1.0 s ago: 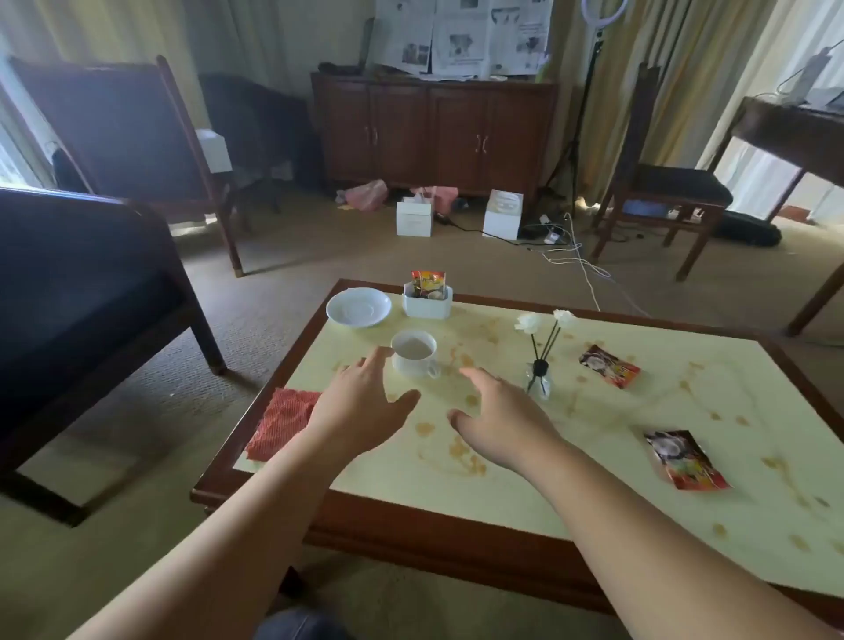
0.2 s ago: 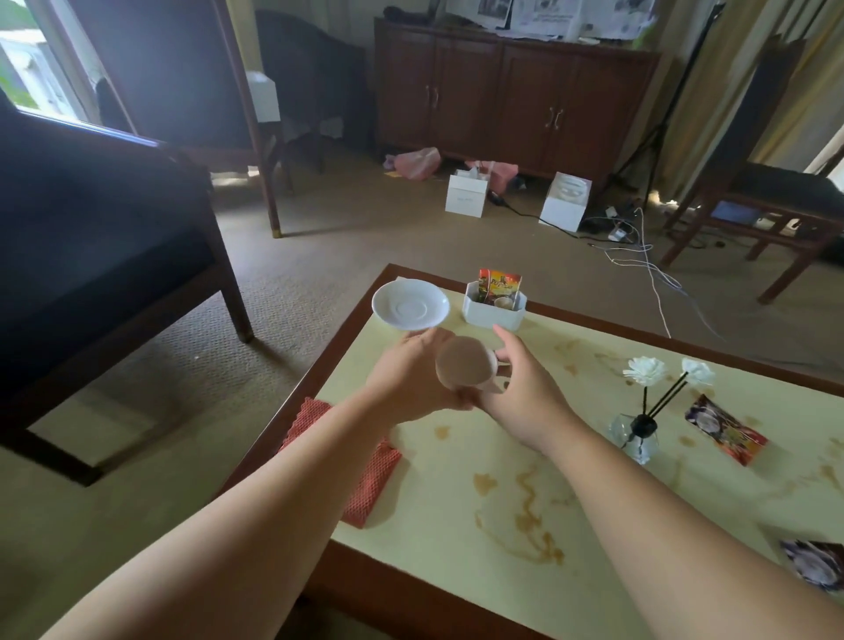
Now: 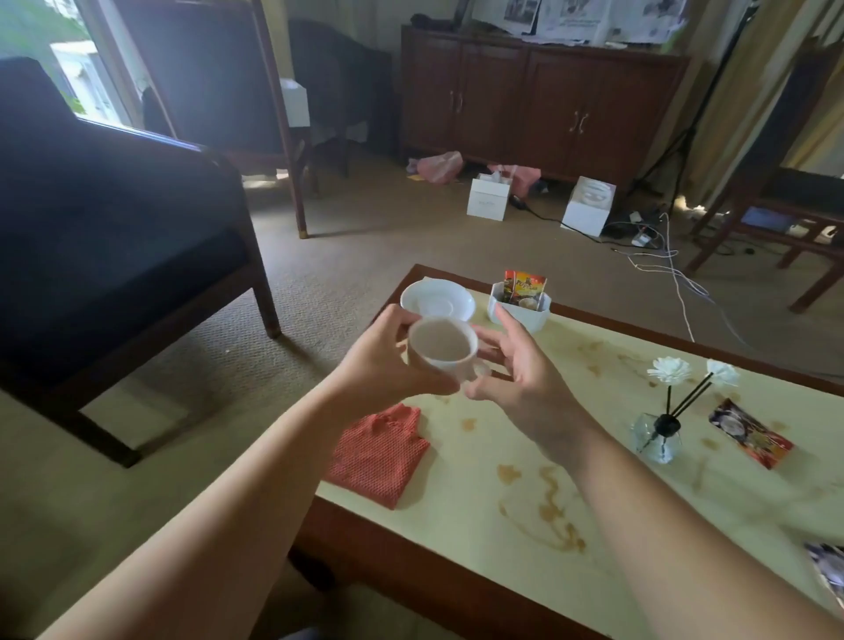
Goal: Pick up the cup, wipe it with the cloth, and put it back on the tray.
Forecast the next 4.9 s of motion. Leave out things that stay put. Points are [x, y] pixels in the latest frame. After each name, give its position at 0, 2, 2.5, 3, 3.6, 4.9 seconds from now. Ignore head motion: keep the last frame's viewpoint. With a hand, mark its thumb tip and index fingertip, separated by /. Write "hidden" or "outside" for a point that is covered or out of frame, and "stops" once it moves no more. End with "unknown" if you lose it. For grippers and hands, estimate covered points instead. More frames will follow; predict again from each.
white ceramic cup: [443, 350] hidden hidden [562, 459] [541, 494] [323, 378]
red cloth: [376, 454] [529, 398] [416, 389] [496, 317] [650, 473] [403, 397]
right hand: [463, 386]/[491, 304] [526, 454]/[528, 383] [516, 454]/[451, 358] [566, 328]/[519, 324] [700, 554]/[657, 626] [417, 423]/[395, 402]

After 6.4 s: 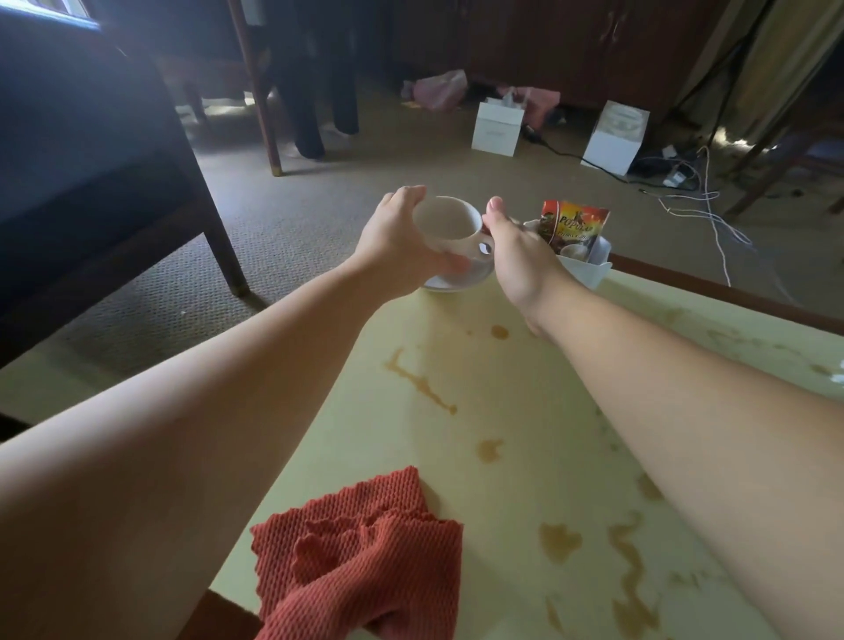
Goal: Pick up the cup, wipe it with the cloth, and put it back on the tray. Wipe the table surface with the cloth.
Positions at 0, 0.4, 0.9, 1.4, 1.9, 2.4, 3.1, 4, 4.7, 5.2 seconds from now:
red cloth: [363, 561] [363, 561] [363, 561] [369, 515] [408, 376] [459, 437] [550, 388] [589, 381] [564, 448] outside
left hand: [473, 260]/[425, 189] [477, 266]/[425, 199] [468, 273]/[409, 185] [308, 422]/[249, 335] [307, 467]/[306, 406] [311, 480]/[316, 431] [310, 481]/[318, 431] [308, 484]/[316, 431] [301, 486]/[318, 439] [335, 499]/[337, 443]
right hand: [490, 194]/[477, 214] [489, 209]/[477, 220] [484, 253]/[523, 215] outside/[275, 523] [355, 416]/[355, 363] [417, 501]/[409, 424] [516, 424]/[514, 371] [560, 411]/[569, 362] [541, 513]/[537, 441] outside

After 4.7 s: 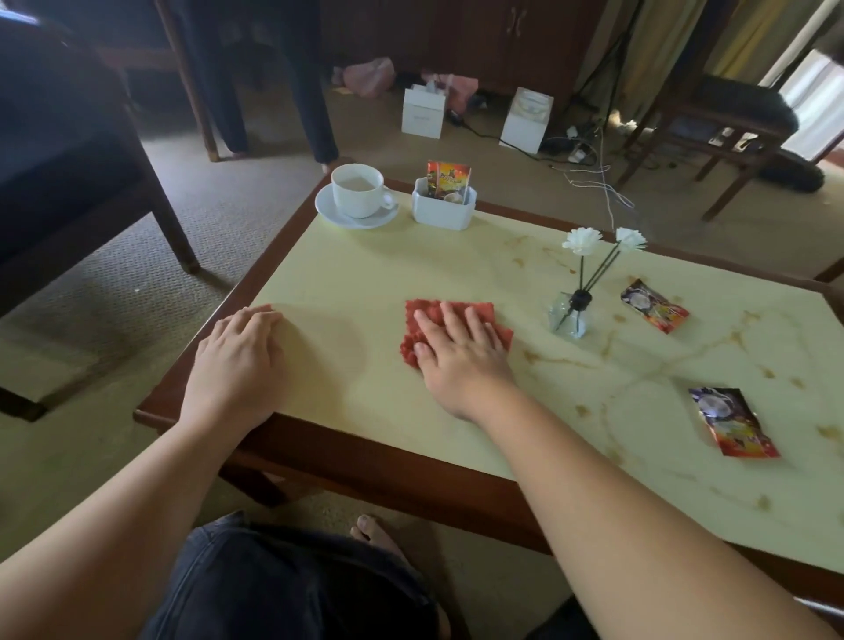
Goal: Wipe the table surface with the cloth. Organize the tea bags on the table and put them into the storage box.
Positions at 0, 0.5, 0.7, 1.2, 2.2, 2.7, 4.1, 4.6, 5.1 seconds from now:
red cloth: [454, 334] [643, 436] [621, 407] [614, 415] [642, 377] [712, 508] outside outside outside
red and brown tea bag packet: [733, 422] [733, 422] [733, 422] [733, 422] [733, 422] [733, 422] [733, 422] [705, 410] [762, 384]
left hand: [269, 339]/[277, 319] [292, 343]/[290, 318] [349, 337]/[338, 310] [383, 352]/[374, 332] [383, 351]/[374, 331] [386, 354]/[378, 334] [442, 385]/[443, 369] [598, 402]/[593, 389] [701, 340]/[688, 323]
right hand: [418, 342]/[420, 310] [608, 441]/[602, 401] [580, 398]/[585, 364] [578, 416]/[576, 380] [599, 367]/[610, 340] [649, 494]/[638, 442] [825, 502]/[840, 465] [751, 447]/[719, 411] [840, 385]/[843, 392]

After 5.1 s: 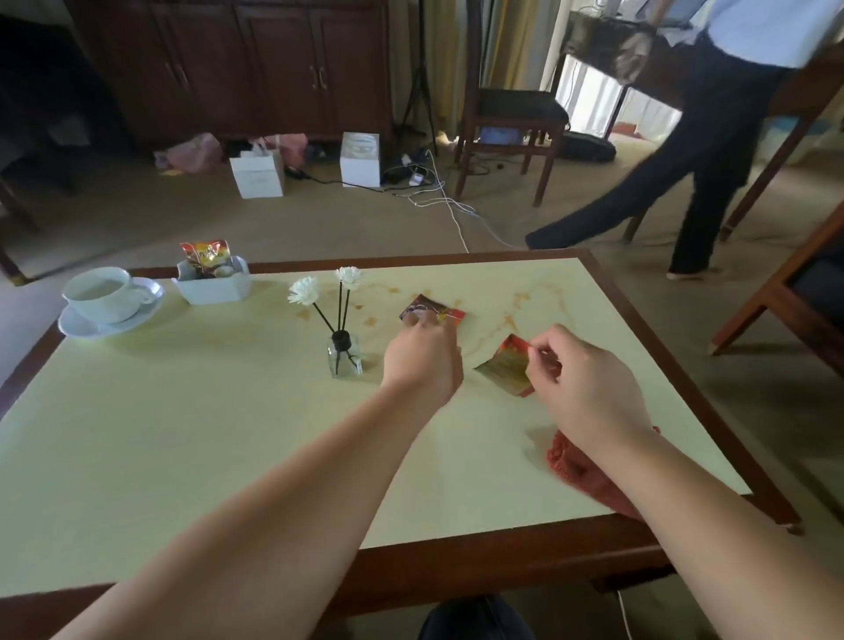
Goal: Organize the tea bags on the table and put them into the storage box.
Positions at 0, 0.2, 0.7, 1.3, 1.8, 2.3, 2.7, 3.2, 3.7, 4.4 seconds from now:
red and brown tea bag packet: [510, 366] [515, 339] [521, 351] [481, 351] [185, 412] [85, 333] [163, 236] [206, 258] hidden hidden
red and brown tea bag packet: [433, 311] [435, 310] [432, 309] [382, 293] [70, 515] [5, 349] [93, 264] [167, 265] [219, 252] hidden
left hand: [452, 344]/[444, 329] [449, 340]/[438, 319] [430, 329]/[440, 315] [323, 294]/[329, 310] outside outside [74, 242]/[66, 228] [153, 240]/[153, 233] [193, 223]/[209, 226] [195, 335]/[186, 300]
right hand: [533, 355]/[537, 360] [543, 329]/[544, 336] [551, 336]/[545, 337] [530, 335]/[517, 333] [209, 424]/[196, 404] [103, 287]/[45, 268] [168, 202]/[148, 206] [201, 241]/[186, 237] [242, 204]/[223, 197] [333, 171]/[329, 160]

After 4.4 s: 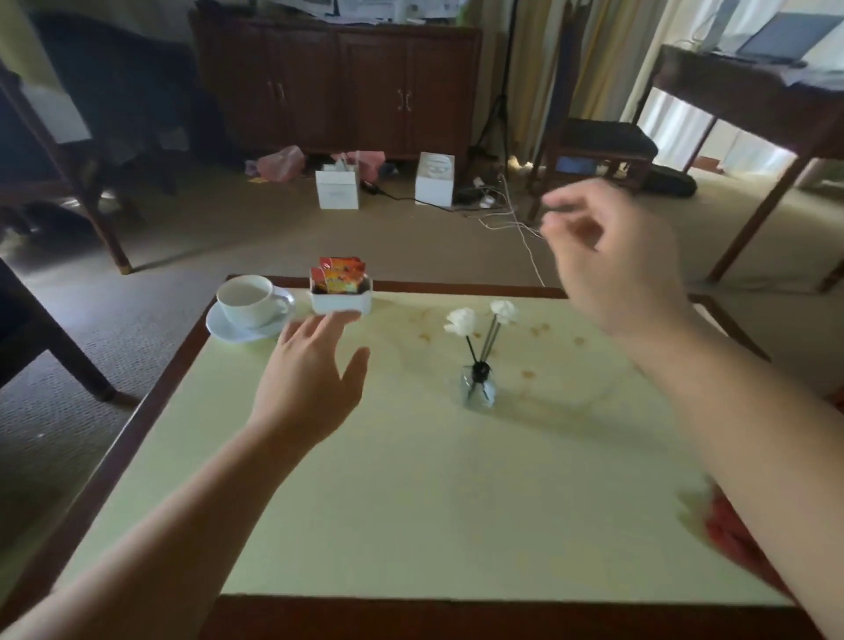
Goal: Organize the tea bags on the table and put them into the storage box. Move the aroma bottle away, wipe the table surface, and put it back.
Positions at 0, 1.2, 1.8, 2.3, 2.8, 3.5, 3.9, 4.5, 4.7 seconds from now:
red cloth: [741, 530] [637, 462] [702, 420] [630, 391] [676, 356] [685, 340] [565, 356] [578, 453] [579, 426]
left hand: [361, 354]/[352, 318] [489, 462]/[429, 420] [488, 462]/[430, 421] [487, 462]/[429, 418] [489, 460]/[428, 415] [488, 458]/[426, 409] [493, 461]/[429, 413] [483, 426]/[431, 377] [490, 406]/[447, 346]
right hand: [553, 214]/[544, 202] [608, 466]/[588, 425] [669, 410]/[661, 381] [608, 388]/[595, 363] [649, 353]/[643, 332] [657, 334]/[655, 316] [537, 355]/[526, 334] [548, 453]/[532, 416] [545, 423]/[538, 387]

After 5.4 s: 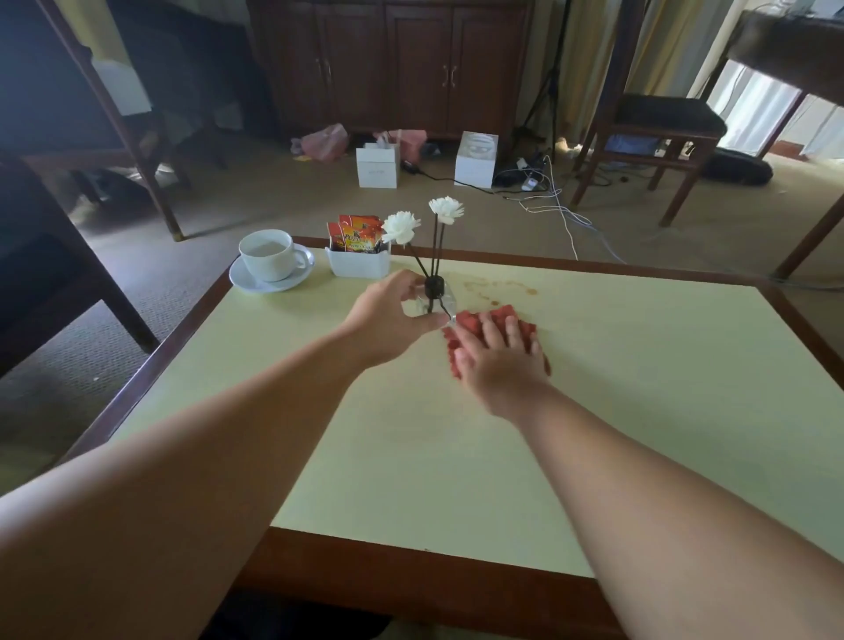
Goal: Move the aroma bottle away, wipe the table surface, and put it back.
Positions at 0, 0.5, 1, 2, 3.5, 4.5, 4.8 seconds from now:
red cloth: [493, 340] [436, 326] [614, 312] [444, 308] [371, 467] [649, 425] [429, 441]
glass aroma bottle with white flower reeds: [434, 302] [410, 301] [418, 325] [385, 323] [420, 335] [463, 333] [469, 320]
left hand: [447, 317]/[429, 290] [423, 320]/[405, 291] [428, 341]/[414, 311] [398, 340]/[380, 310] [437, 353]/[411, 317] [474, 347]/[455, 317] [483, 333]/[461, 305]
right hand: [464, 345]/[459, 318] [387, 332]/[390, 302] [584, 311]/[589, 293] [421, 315]/[407, 295] [319, 492]/[323, 441] [613, 424]/[606, 382] [388, 463]/[374, 416]

